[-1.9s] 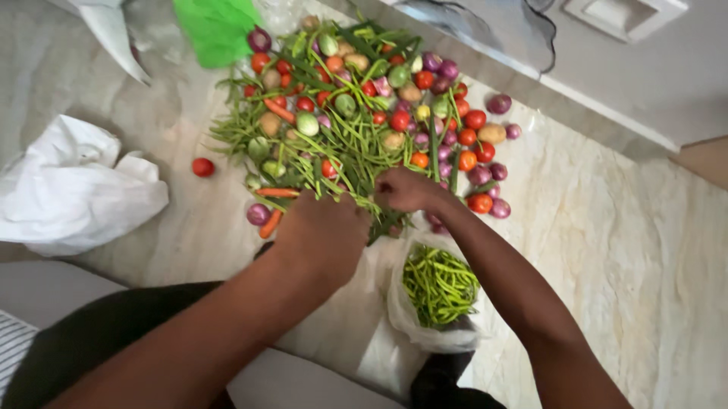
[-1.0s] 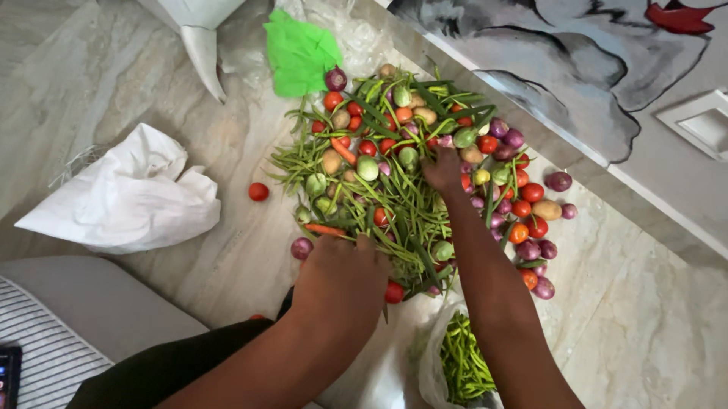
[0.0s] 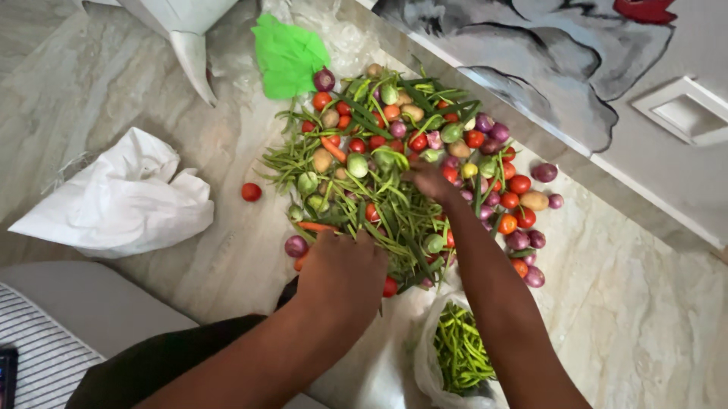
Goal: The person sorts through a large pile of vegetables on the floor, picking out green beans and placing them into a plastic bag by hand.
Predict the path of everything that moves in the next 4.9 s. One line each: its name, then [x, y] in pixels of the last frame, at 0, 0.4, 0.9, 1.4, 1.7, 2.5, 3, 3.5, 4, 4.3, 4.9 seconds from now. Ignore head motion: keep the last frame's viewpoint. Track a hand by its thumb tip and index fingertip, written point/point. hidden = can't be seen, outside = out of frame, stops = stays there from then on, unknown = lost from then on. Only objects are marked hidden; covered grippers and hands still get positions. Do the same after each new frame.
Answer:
curved light green chili: [396, 158] [394, 210] [435, 229] [442, 314] hidden hidden hidden hidden hidden hidden hidden
green chili: hidden hidden hidden hidden hidden hidden hidden [402, 229] [462, 287] hidden hidden
left hand: [366, 283]/[365, 267] [381, 284]/[382, 266] [416, 289]/[411, 265] [422, 292]/[419, 275] [411, 293]/[417, 279] [398, 286]/[402, 273] [382, 290]/[390, 265] [380, 284]/[387, 264] [390, 277]/[396, 264] [380, 284]/[389, 267] [378, 282]/[388, 268]
right hand: [403, 175]/[408, 163] [407, 223]/[409, 212] [444, 242]/[436, 233] [457, 322]/[469, 333] [473, 333]/[482, 336] [461, 313]/[458, 302] [424, 278]/[422, 254] [420, 261]/[407, 234] [448, 275]/[448, 272] [467, 336]/[471, 328] [479, 340]/[490, 333]

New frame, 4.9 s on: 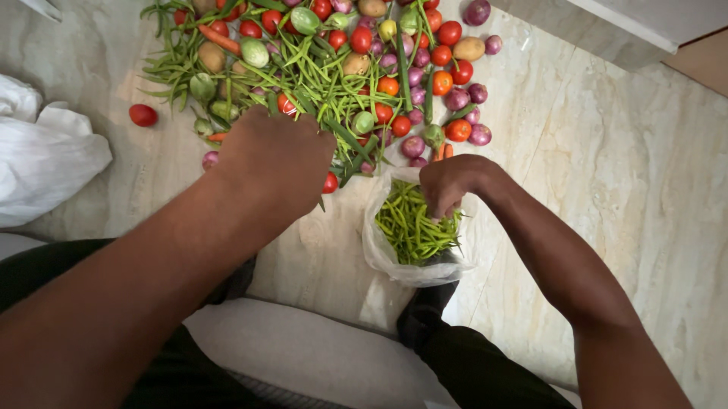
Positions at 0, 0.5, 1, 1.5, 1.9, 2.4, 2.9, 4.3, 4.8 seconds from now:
left hand: [299, 177]/[309, 162] [295, 175]/[302, 160] [290, 198]/[291, 152] [286, 197]/[282, 152] [289, 206]/[284, 152] [292, 208]/[290, 156] [310, 171]/[318, 156] [305, 195]/[304, 171] [293, 211]/[288, 180]
right hand: [437, 221]/[448, 213] [435, 227]/[430, 216] [371, 169]/[354, 138] [362, 165]/[339, 134] [354, 153]/[340, 121] [373, 167]/[363, 156] [428, 237]/[432, 223] [334, 103]/[327, 90] [320, 45]/[317, 15]

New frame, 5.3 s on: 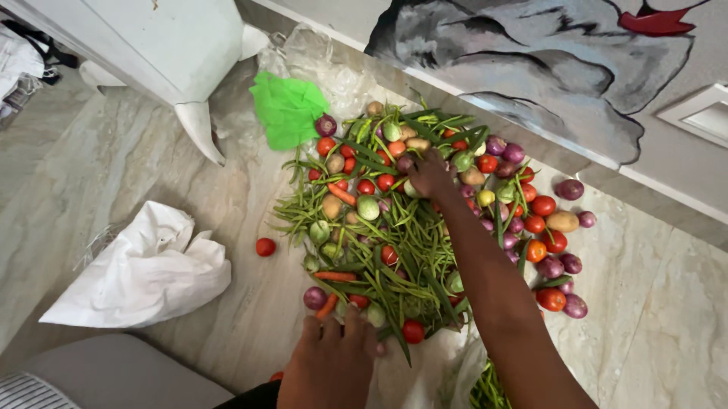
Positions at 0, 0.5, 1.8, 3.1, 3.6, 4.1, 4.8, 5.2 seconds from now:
left hand: [364, 353]/[358, 325] [376, 355]/[371, 324] [422, 342]/[425, 321] [391, 371]/[405, 323] [373, 350]/[376, 310] [353, 326]/[343, 311] [355, 333]/[340, 315] [366, 347]/[364, 327]
right hand: [408, 168]/[413, 157] [413, 176]/[417, 176] [508, 387]/[498, 367] [437, 231]/[437, 216] [425, 161]/[429, 138] [408, 139]/[416, 116] [402, 163]/[415, 138] [430, 178]/[424, 153]

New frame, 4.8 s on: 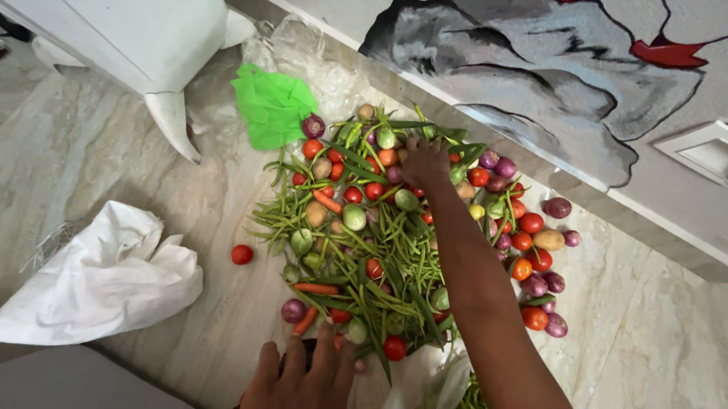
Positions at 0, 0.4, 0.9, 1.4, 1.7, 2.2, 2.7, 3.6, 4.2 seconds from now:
green chili: hidden hidden [429, 196] [490, 365] hidden hidden hidden hidden hidden
left hand: [352, 362]/[336, 341] [365, 379]/[364, 357] outside outside outside/[437, 402] outside outside [386, 397]/[387, 359] [395, 347]/[390, 343]
right hand: [396, 168]/[410, 142] [424, 185]/[419, 158] [435, 207]/[432, 191] [483, 348]/[486, 334] [484, 382]/[486, 374] [484, 381]/[478, 367] [447, 293]/[447, 288] [409, 163]/[402, 145] [370, 116]/[389, 96]

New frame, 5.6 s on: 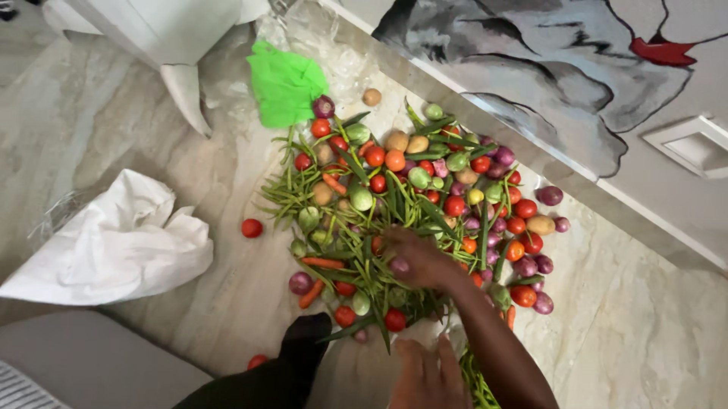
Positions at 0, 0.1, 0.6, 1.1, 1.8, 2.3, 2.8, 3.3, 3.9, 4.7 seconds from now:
small brown potato: [417, 144] [417, 144] hidden hidden [417, 224] [419, 269] [421, 317] stops
left hand: [454, 390]/[442, 360] [448, 387]/[437, 363] [399, 330]/[401, 325] [403, 329]/[400, 332] [422, 384]/[421, 357] outside outside/[462, 404] outside/[472, 359] [413, 342]/[415, 325] [405, 339]/[416, 309]
right hand: [393, 272]/[386, 261] [398, 248]/[393, 239] [404, 137]/[418, 111] [391, 151]/[412, 157] [409, 227]/[419, 211] [421, 276]/[417, 242] [470, 242]/[458, 226] [452, 247]/[443, 239] [499, 353]/[500, 347] [482, 344]/[487, 340]

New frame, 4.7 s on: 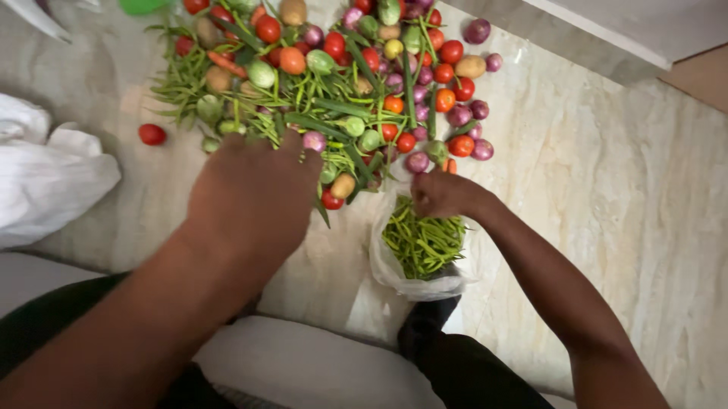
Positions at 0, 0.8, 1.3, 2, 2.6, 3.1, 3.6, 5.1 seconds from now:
left hand: [287, 194]/[301, 164] [306, 200]/[313, 168] [305, 200]/[310, 180] [310, 205]/[320, 185] [299, 215]/[308, 193] [284, 208]/[291, 188] [298, 207]/[303, 193] [303, 204]/[309, 190]
right hand: [421, 211]/[427, 207] [345, 160]/[349, 156] [378, 160]/[378, 155] [425, 231]/[434, 232] [385, 163]/[382, 158] [377, 129]/[368, 119] [392, 132]/[397, 129] [392, 154]/[382, 142]

